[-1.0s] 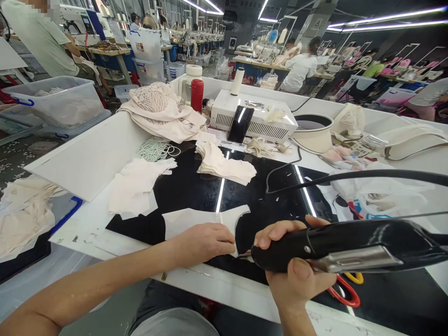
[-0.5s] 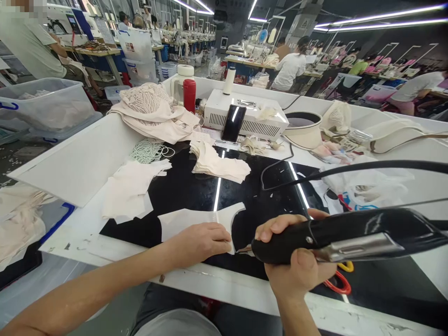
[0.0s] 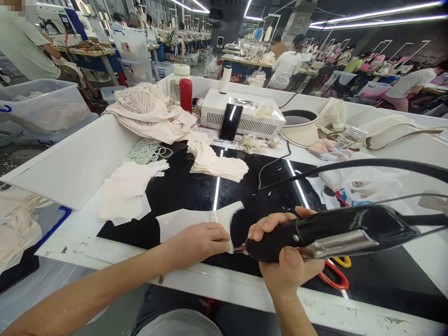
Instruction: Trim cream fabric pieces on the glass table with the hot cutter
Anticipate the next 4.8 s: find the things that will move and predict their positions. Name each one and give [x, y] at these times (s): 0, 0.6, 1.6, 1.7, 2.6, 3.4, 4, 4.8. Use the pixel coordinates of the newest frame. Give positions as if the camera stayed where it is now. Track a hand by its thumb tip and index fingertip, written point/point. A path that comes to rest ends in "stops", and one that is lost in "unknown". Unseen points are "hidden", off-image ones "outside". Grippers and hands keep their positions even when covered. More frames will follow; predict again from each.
black handheld hot cutter: [326, 234] [323, 235] [358, 219] [348, 218] [340, 215] [336, 212] [340, 221] [344, 220]
cream fabric piece: [199, 224] [200, 224] [205, 241] [203, 241] stops
left hand: [224, 246]/[230, 252] [224, 246]/[230, 252] [221, 260]/[232, 264] [228, 249]/[239, 253] [230, 242]/[245, 237] [230, 241]/[246, 237] [232, 236]/[242, 237] [222, 236]/[233, 238]
right hand: [282, 241]/[297, 211] [282, 241]/[297, 211] [313, 214]/[332, 199] [307, 214]/[327, 199] [300, 216]/[316, 200] [295, 210]/[315, 198] [297, 219]/[319, 204] [301, 220]/[319, 200]

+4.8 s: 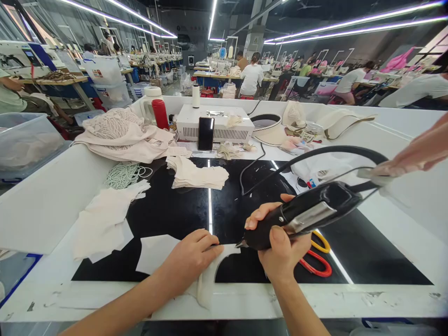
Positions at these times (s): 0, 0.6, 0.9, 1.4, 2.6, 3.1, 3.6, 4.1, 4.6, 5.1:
black handheld hot cutter: [301, 215] [289, 212] [294, 213] [291, 223] [300, 225] [314, 241] [326, 257] [327, 249] [297, 229] [287, 223]
cream fabric piece: [190, 259] [190, 260] [190, 260] [189, 260] [190, 261] [191, 251] [194, 250] stops
left hand: [211, 250]/[223, 249] [212, 249]/[223, 250] [212, 249]/[223, 249] [214, 250]/[224, 250] [212, 248]/[223, 247] [191, 272]/[215, 268] [209, 264]/[222, 256] [229, 305]/[232, 264] stops
right hand: [269, 221]/[282, 199] [259, 217]/[272, 198] [266, 218]/[278, 199] [265, 230]/[275, 205] [267, 228]/[282, 207] [272, 246]/[289, 219] [277, 263]/[293, 232] [280, 253]/[296, 224] [258, 231]/[274, 211] [253, 227]/[268, 205]

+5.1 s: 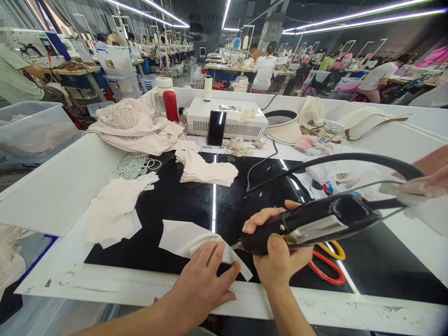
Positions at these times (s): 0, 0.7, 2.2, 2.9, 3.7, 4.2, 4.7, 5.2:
black handheld hot cutter: [307, 226] [313, 237] [304, 214] [355, 263] [348, 257] [345, 250] [332, 238] [319, 227]
cream fabric piece: [202, 244] [203, 243] [208, 250] [207, 251] [204, 250] stops
left hand: [233, 301]/[237, 262] [229, 300]/[235, 259] [199, 258]/[213, 256] [208, 256]/[208, 261] [230, 267]/[237, 264] [223, 264]/[235, 261] stops
right hand: [268, 227]/[285, 205] [268, 238]/[289, 214] [264, 219]/[282, 199] [303, 266]/[317, 234] [297, 262]/[309, 232] [295, 253]/[310, 226] [281, 239]/[298, 218] [272, 227]/[290, 209]

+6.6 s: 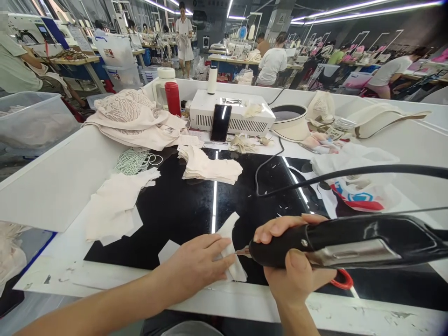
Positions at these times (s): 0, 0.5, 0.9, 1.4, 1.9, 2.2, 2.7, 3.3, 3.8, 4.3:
black handheld hot cutter: [342, 244] [329, 232] [335, 240] [332, 242] [337, 240] [325, 231] [315, 223] [311, 214] [325, 211] [299, 192]
cream fabric piece: [210, 255] [211, 256] [213, 264] [210, 272] [210, 274] [212, 274] [212, 274] [212, 273] [208, 272] [219, 247]
left hand: [226, 276]/[234, 257] [231, 283]/[235, 258] [236, 278]/[229, 254] [220, 259]/[224, 250] [220, 260]/[226, 251] [220, 260]/[228, 252] [221, 262]/[227, 253] [223, 265]/[226, 253] [218, 247]/[223, 245] [234, 247]/[231, 253]
right hand: [288, 243]/[306, 220] [279, 230]/[299, 212] [282, 242]/[300, 217] [281, 242]/[302, 219] [286, 241]/[303, 216] [275, 231]/[295, 211] [265, 219]/[285, 203] [264, 212]/[282, 198] [278, 214]/[307, 197] [316, 234]/[312, 219]

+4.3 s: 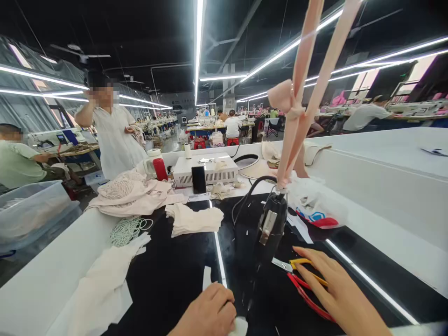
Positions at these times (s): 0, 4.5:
cream fabric piece: [217, 313] [184, 284]
left hand: [233, 308]/[230, 319] [175, 258]/[168, 268]
right hand: [296, 266]/[291, 252] [202, 300]/[216, 301]

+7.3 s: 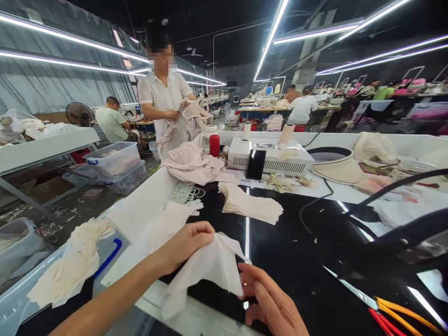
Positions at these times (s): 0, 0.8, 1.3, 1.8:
cream fabric piece: [206, 266] [223, 308] [231, 299] [234, 324]
left hand: [215, 237]/[209, 243] [245, 289]/[229, 290] [245, 260]/[226, 278] [254, 292]/[230, 308]
right hand: [252, 276]/[235, 271] [277, 257]/[269, 263] [248, 316]/outside [265, 314]/[242, 299]

